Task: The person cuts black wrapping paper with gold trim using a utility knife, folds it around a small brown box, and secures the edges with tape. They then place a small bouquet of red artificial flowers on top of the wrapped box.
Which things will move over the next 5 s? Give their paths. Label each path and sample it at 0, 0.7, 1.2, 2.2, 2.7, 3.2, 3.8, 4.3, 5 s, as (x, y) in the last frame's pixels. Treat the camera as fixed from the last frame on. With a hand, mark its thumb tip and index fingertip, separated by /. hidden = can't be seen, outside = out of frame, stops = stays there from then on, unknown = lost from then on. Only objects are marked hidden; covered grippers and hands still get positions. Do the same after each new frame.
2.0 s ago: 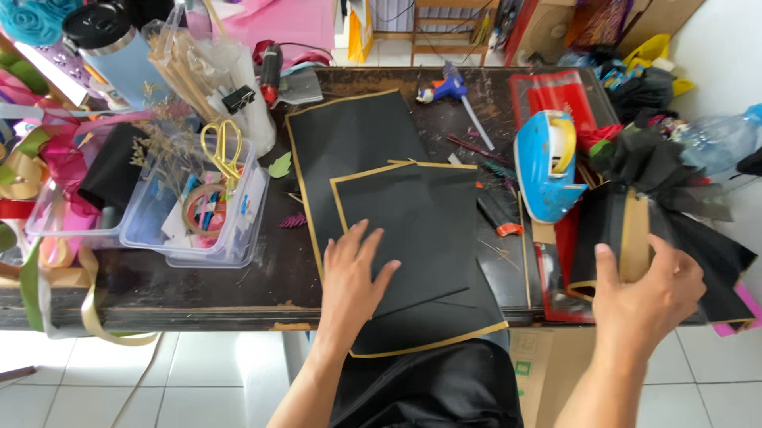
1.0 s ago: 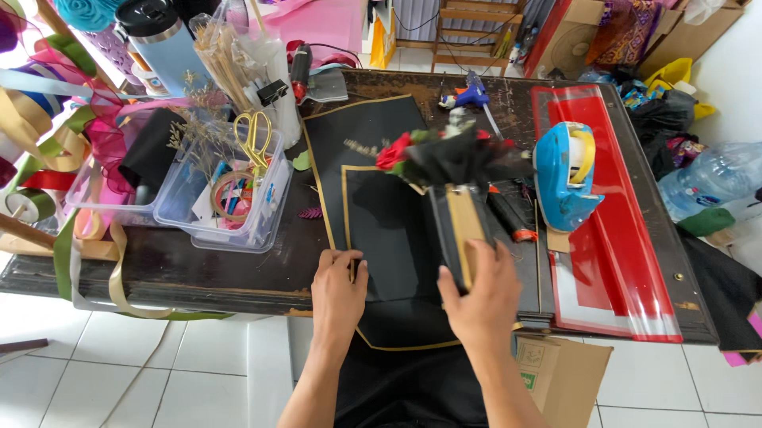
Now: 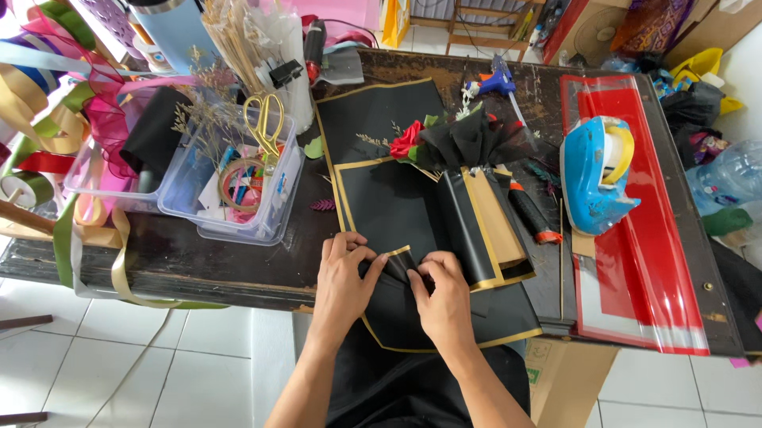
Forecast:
left hand: (384, 257)/(374, 261) (382, 269)/(375, 273) (404, 284)/(396, 272) (410, 287)/(400, 273) (411, 287)/(401, 275) (407, 291)/(397, 276) (406, 289)/(401, 267) stops
right hand: (409, 271)/(419, 279) (410, 281)/(419, 288) (429, 293)/(432, 291) (631, 178)/(638, 187) (629, 202)/(639, 207) (507, 269)/(506, 263) (416, 262)/(421, 259) (410, 261)/(423, 258) (406, 254)/(424, 261)

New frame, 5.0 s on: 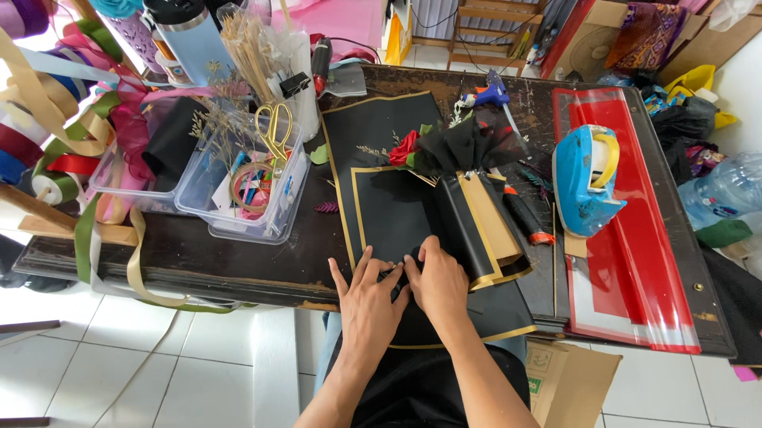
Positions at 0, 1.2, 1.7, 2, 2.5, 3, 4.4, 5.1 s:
red rose bouquet in black and gold wrap: (467, 190) (467, 190) (467, 190) (467, 185) (534, 171) (701, 254) (675, 252) (675, 252)
small black gold-trimmed paper sheet: (396, 224) (397, 227) (404, 224) (407, 219) (391, 198) (396, 196) (389, 204) (392, 206)
left hand: (406, 287)/(403, 269) (407, 285)/(406, 264) (413, 288)/(410, 264) (425, 298)/(415, 274) (426, 271)/(409, 251) (426, 275)/(411, 249) (412, 279)/(404, 255) (435, 283)/(426, 263)
right hand: (407, 256)/(424, 263) (413, 268)/(427, 276) (431, 259)/(444, 274) (460, 232)/(492, 218) (518, 235)/(559, 224) (655, 286)/(703, 291) (644, 227)/(639, 227) (448, 266)/(471, 233)

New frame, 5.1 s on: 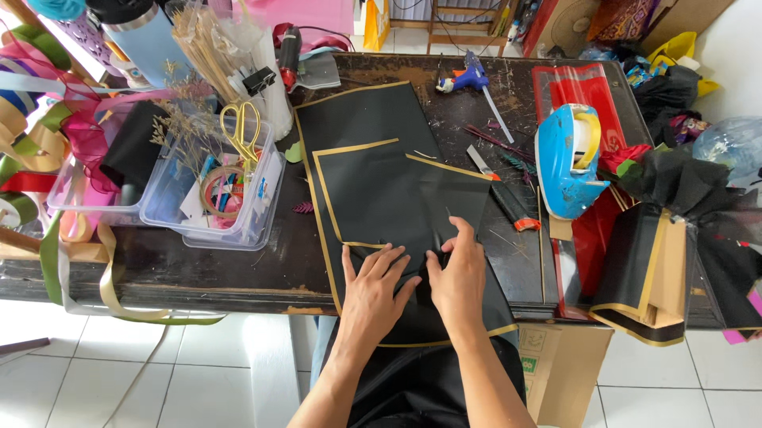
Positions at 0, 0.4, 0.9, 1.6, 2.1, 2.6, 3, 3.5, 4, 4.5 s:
small black gold-trimmed paper sheet: (369, 202) (372, 203) (373, 202) (375, 203) (368, 223) (362, 219) (376, 220) (368, 216) stops
small black gold-trimmed paper sheet: (450, 208) (454, 212) (453, 213) (457, 213) (446, 224) (459, 224) (513, 227) (461, 222) (443, 230) (439, 224)
large black gold-trimmed paper sheet: (363, 121) (363, 121) (363, 121) (363, 121) (363, 121) (375, 123) (398, 121) stops
left hand: (418, 278)/(408, 258) (412, 280)/(408, 261) (419, 283)/(414, 255) (423, 282)/(412, 261) (414, 311)/(404, 285) (409, 304)/(397, 277) (414, 300)/(404, 274) (415, 294)/(404, 271) (399, 287)/(398, 293) (406, 289)/(403, 270)
right hand: (432, 259)/(453, 224) (418, 253)/(431, 223) (433, 255)/(435, 229) (425, 259)/(427, 227) (442, 245)/(448, 213) (501, 208)/(518, 186) (575, 202)/(602, 198) (502, 196)/(518, 190) (500, 220)/(513, 206) (489, 211)/(501, 197)

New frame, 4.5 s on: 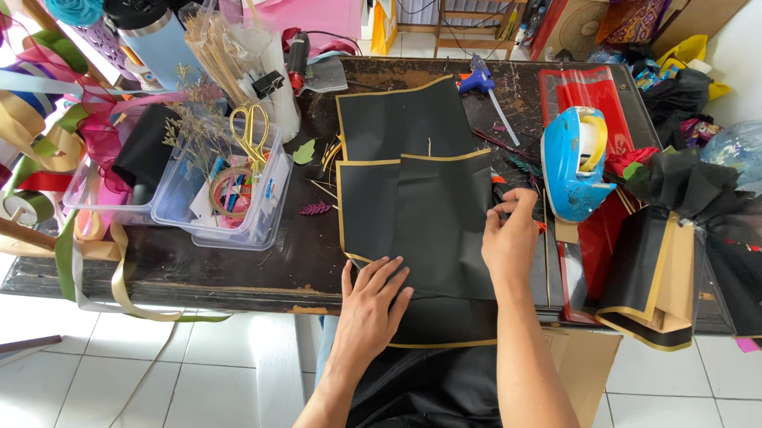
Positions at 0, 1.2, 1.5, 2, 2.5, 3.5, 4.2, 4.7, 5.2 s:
small black gold-trimmed paper sheet: (369, 214) (365, 211) (362, 212) (362, 210) (368, 207) (360, 213) (369, 213) (352, 215) (360, 215)
small black gold-trimmed paper sheet: (443, 226) (444, 216) (437, 216) (436, 215) (443, 213) (433, 216) (455, 214) (417, 200) (428, 212)
left hand: (410, 290)/(408, 272) (403, 284)/(396, 256) (412, 288)/(396, 246) (421, 281)/(415, 250) (433, 263)/(412, 212) (408, 274)/(402, 262) (406, 274)/(396, 256) (401, 277)/(395, 269) (397, 271)/(397, 264)
right hand: (494, 214)/(506, 200) (431, 264)/(442, 225) (434, 259)/(441, 225) (429, 266)/(439, 226) (431, 267)/(443, 224) (427, 269)/(442, 225) (474, 253)/(501, 215) (421, 266)/(401, 240) (405, 272)/(417, 228)

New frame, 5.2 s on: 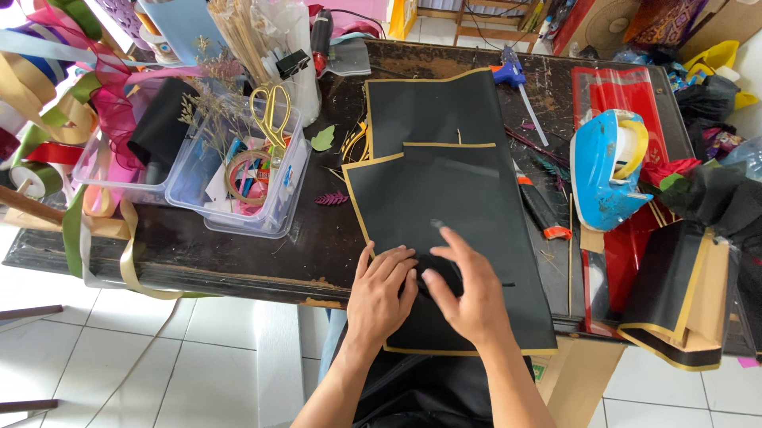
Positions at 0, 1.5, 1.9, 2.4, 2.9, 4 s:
small black gold-trimmed paper sheet: (381, 209) (382, 212) (380, 210) (383, 210) (361, 207) (361, 207)
left hand: (417, 270)/(417, 263) (431, 278)/(420, 261) (431, 278)/(420, 261) (425, 281)/(415, 259) (451, 284)/(446, 266) (451, 277)/(455, 254)
right hand: (426, 273)/(443, 229) (449, 276)/(464, 223) (451, 276)/(466, 222) (454, 275)/(469, 221) (490, 256)/(516, 229) (461, 263)/(474, 226)

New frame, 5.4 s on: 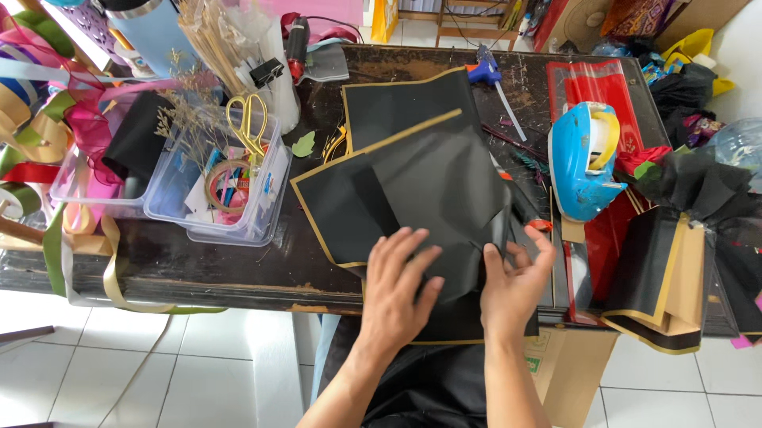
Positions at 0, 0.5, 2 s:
small black gold-trimmed paper sheet: (441, 208) (428, 209) (406, 198)
left hand: (441, 276)/(438, 248) (446, 271)/(444, 255) (426, 270)/(431, 243)
right hand: (491, 247)/(528, 230) (488, 251)/(517, 219) (445, 253)/(435, 209)

